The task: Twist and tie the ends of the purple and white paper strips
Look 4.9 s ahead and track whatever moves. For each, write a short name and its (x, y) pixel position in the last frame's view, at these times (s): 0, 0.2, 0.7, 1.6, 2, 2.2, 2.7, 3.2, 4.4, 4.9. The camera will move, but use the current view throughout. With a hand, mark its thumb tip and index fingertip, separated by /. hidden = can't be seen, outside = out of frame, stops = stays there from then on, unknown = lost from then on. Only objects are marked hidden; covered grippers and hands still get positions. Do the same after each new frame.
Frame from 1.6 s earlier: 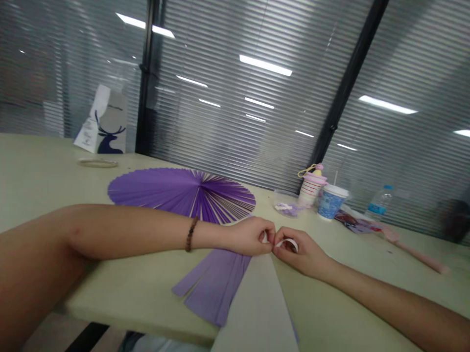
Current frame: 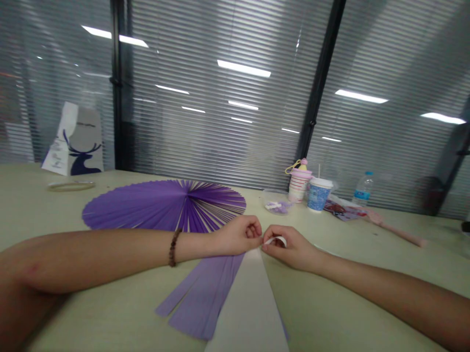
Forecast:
bunch of purple and white paper strips: (232, 296) (232, 295) (235, 295) (238, 291) stops
left hand: (264, 243)/(261, 238) (264, 244)/(262, 238) (263, 245)/(264, 238) (265, 232)/(262, 226) (266, 233)/(263, 224) (267, 233)/(264, 223) (267, 229)/(262, 221) (269, 231)/(263, 225) (273, 238)/(264, 231) (272, 232)/(265, 225)
right hand: (265, 247)/(265, 247) (265, 246)/(265, 246) (267, 245)/(267, 245) (271, 234)/(270, 234) (271, 233)/(268, 234) (271, 232)/(268, 233) (272, 231)/(270, 233) (272, 232)/(270, 233) (271, 235)/(273, 236) (272, 232)/(269, 234)

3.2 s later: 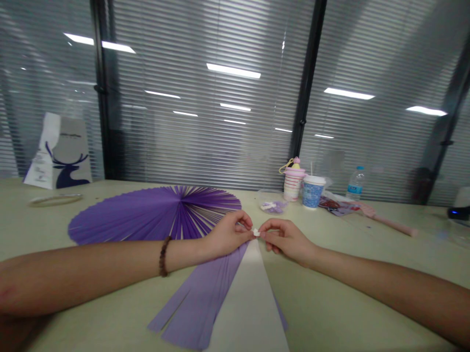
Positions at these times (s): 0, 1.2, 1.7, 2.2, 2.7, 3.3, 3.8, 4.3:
left hand: (258, 234)/(252, 228) (261, 241)/(254, 234) (260, 235)/(254, 228) (261, 238)/(259, 239) (257, 238)/(251, 236) (260, 242)/(254, 230) stops

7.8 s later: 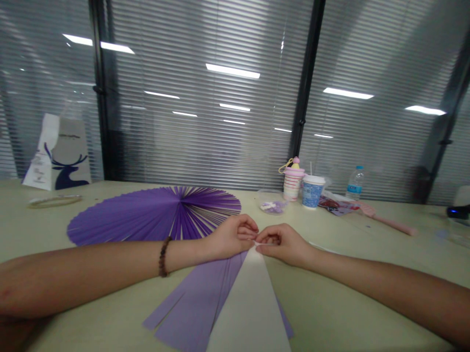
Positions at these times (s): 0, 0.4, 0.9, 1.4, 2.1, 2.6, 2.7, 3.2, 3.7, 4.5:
right hand: (258, 249)/(256, 246) (264, 237)/(262, 238) (263, 237)/(261, 238) (261, 239)/(262, 239) stops

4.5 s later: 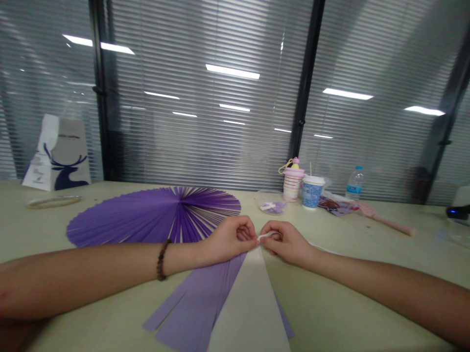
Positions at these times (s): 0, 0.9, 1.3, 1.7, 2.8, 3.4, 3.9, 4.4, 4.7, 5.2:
left hand: (261, 243)/(255, 239) (263, 243)/(259, 243) (257, 238)/(255, 238) (257, 232)/(256, 234) (261, 246)/(258, 243) (259, 245)/(257, 240) (259, 246)/(258, 241) (260, 244)/(257, 242) (258, 245)/(256, 244) (259, 249)/(257, 245)
right hand: (261, 241)/(263, 241) (260, 242)/(258, 245) (260, 251)/(254, 247) (260, 258)/(256, 246) (263, 243)/(260, 242) (263, 245)/(260, 247) (263, 243)/(258, 246) (262, 244)/(256, 247) (262, 243)/(260, 245) (264, 243)/(261, 245)

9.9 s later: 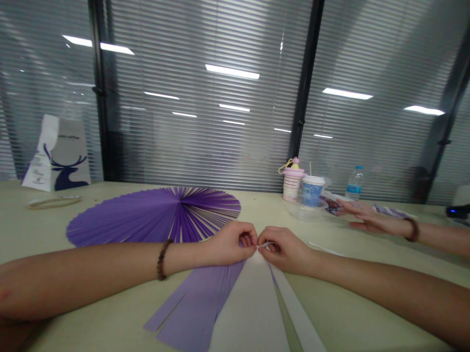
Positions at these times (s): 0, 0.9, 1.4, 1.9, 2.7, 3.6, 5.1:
bunch of purple and white paper strips: (232, 301) (233, 301) (232, 302) (231, 305) (231, 306) (230, 307) (221, 312)
left hand: (252, 249)/(257, 249) (252, 249)/(257, 249) (252, 251)/(257, 251) (251, 251)/(255, 251) (250, 251)/(254, 251) (249, 252)/(253, 252) (240, 256)/(244, 254)
right hand: (265, 250)/(261, 251) (265, 250)/(261, 251) (264, 250)/(260, 251) (263, 251)/(259, 251) (262, 250)/(258, 251) (261, 251)/(257, 252) (251, 254)/(247, 255)

